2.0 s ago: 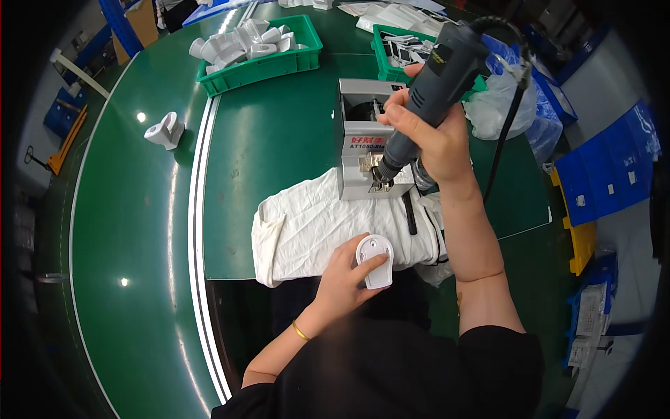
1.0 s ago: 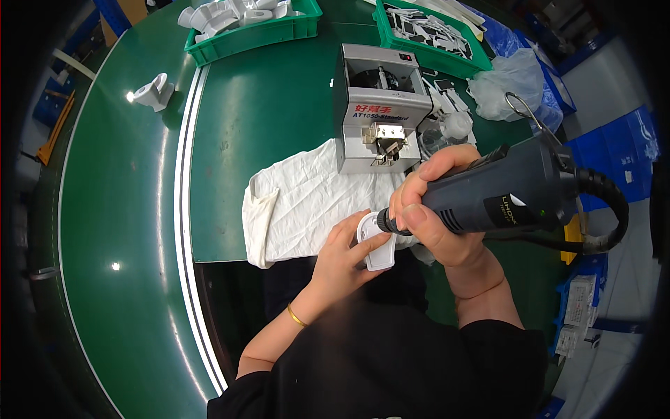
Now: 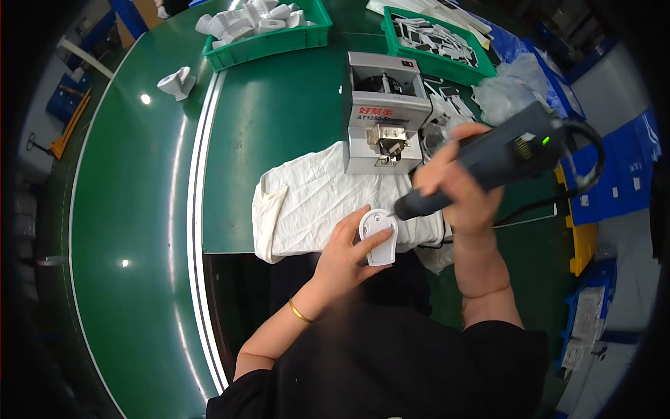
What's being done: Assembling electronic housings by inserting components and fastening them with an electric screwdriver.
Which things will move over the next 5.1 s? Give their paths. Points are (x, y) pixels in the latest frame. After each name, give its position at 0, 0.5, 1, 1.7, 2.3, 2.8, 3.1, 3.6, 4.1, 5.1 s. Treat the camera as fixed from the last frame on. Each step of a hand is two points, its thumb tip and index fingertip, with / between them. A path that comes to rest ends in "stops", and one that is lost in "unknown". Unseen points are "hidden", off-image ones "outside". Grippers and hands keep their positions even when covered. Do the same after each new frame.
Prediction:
dark gray electric screwdriver: (487, 162) (504, 169) (494, 164) stops
white toilet-shaped plastic housing: (379, 237) (358, 238) (158, 193) (153, 171) stops
white toilet-shaped plastic housing: hidden outside outside outside (262, 268) (404, 258) (394, 254) (382, 248) (375, 263) (387, 275)
white rectangular battery cover: hidden hidden hidden hidden hidden hidden (450, 159) (464, 167) (420, 241) (407, 230)
left hand: (381, 263)/(392, 233) (354, 259)/(368, 247) (169, 207)/(155, 208) (173, 399)/(168, 408) (241, 256)/(236, 223) (398, 283)/(397, 226) (395, 281)/(368, 217) (389, 278)/(356, 210) (383, 296)/(347, 228) (382, 299)/(385, 247)
right hand: (444, 168)/(454, 128) (497, 151)/(500, 149) (503, 146)/(510, 141) (440, 146)/(435, 132) (348, 274)/(350, 231) (401, 245)/(390, 228) (445, 159)/(454, 153) (470, 173)/(468, 160) (428, 252)/(434, 216) (422, 232)/(418, 214)

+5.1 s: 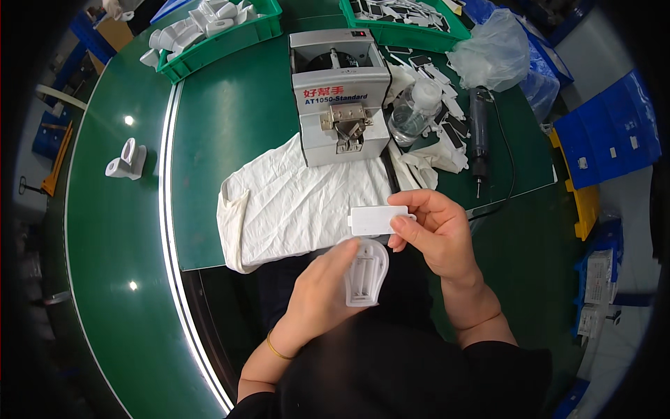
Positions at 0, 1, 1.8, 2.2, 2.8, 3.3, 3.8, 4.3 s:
white toilet-shaped plastic housing: (364, 272) (349, 283) (344, 269) (344, 266) (346, 266) (345, 252) (347, 253) (343, 236)
white rectangular battery cover: (379, 220) (369, 225) (382, 210) (354, 274) (347, 272) (349, 275) (351, 260) (346, 243)
left hand: (367, 298)/(357, 242) (360, 311)/(361, 246) (363, 307)/(328, 219) (361, 291)/(321, 226) (362, 285)/(317, 235) (339, 268)/(302, 210) (368, 290)/(327, 217) (360, 272)/(348, 224)
right hand: (396, 221)/(390, 200) (368, 242)/(366, 212) (391, 211)/(388, 182) (367, 265)/(360, 242) (358, 264)/(350, 226) (353, 267)/(348, 215) (387, 215)/(384, 182) (479, 127)/(477, 127)

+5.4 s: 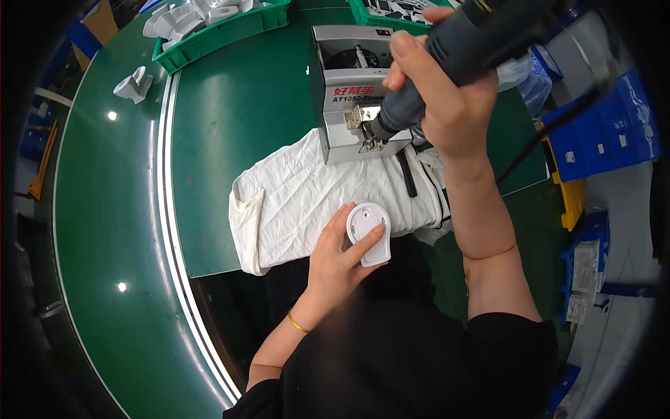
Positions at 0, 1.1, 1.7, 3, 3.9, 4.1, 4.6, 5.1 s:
dark gray electric screwdriver: (455, 58) (482, 192) (487, 161) (501, 147) stops
white toilet-shaped plastic housing: (368, 234) (354, 237) (365, 244) (380, 244) (370, 242) (373, 239) (377, 239) (381, 238)
small white wiping cloth: hidden hidden hidden (377, 202) (347, 215) (397, 216) (376, 238) (364, 255)
left hand: (377, 260)/(385, 227) (376, 260)/(384, 227) (376, 260)/(380, 225) (372, 258)/(378, 225) (373, 262)/(379, 230) (377, 259)/(380, 225) (376, 257)/(334, 203) (373, 258)/(334, 203)
right hand: (403, 52)/(417, 14) (388, 209)/(423, 152) (426, 183)/(445, 122) (397, 195)/(395, 184) (349, 213)/(347, 205) (386, 206)/(384, 206) (385, 237)/(383, 231) (376, 266)/(375, 262)

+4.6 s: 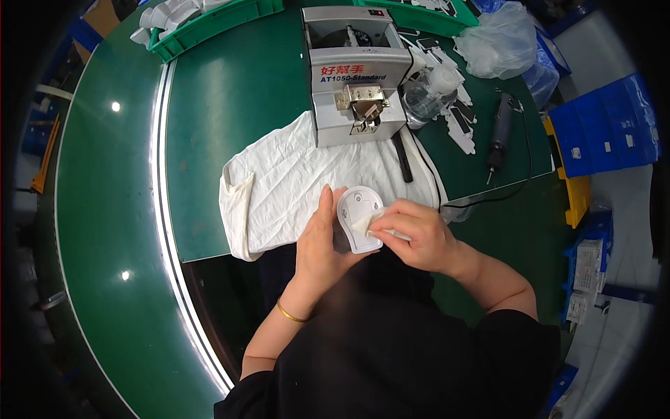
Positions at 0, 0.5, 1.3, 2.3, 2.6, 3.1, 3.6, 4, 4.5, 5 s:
white toilet-shaped plastic housing: (360, 219) (368, 220) (311, 278) (79, 257) stops
small white wiping cloth: (368, 223) (355, 240) (460, 134) stops
left hand: (371, 244)/(324, 185) (367, 245)/(324, 185) (318, 217)/(284, 181) (152, 187)/(133, 195) (146, 237)/(130, 239) (244, 235)/(233, 230) (239, 250)/(234, 249) (320, 262)/(313, 261) (377, 277)/(372, 271) (332, 291)/(331, 284)
right hand: (379, 222)/(377, 216) (369, 253)/(368, 248) (346, 244)/(343, 204) (318, 196)/(310, 174) (314, 198)/(306, 180) (317, 193)/(311, 180) (320, 190)/(314, 179) (318, 183)/(313, 173) (315, 185)/(309, 178) (401, 257)/(395, 258)

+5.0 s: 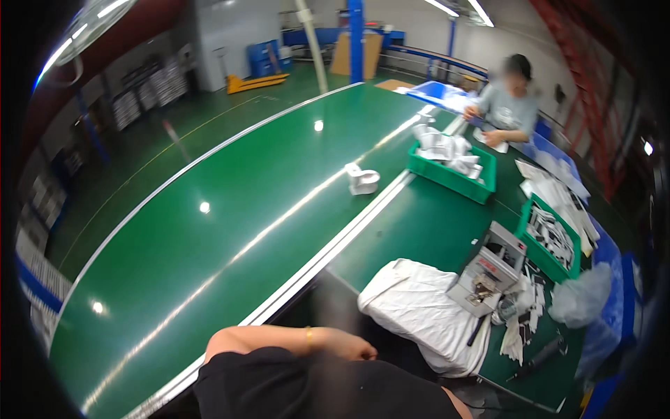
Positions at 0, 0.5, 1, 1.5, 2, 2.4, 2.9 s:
left hand: (367, 369)/(368, 366) (374, 370)/(376, 368) (368, 373)/(370, 371) (364, 371)/(374, 360) (364, 374)/(372, 356) (374, 378)/(377, 367) (345, 359)/(342, 353)
right hand: (417, 391)/(412, 390) (417, 388)/(410, 381) (406, 385)/(402, 383) (397, 392)/(404, 389) (378, 382)/(386, 380) (380, 380)/(386, 377) (431, 373)/(431, 372)

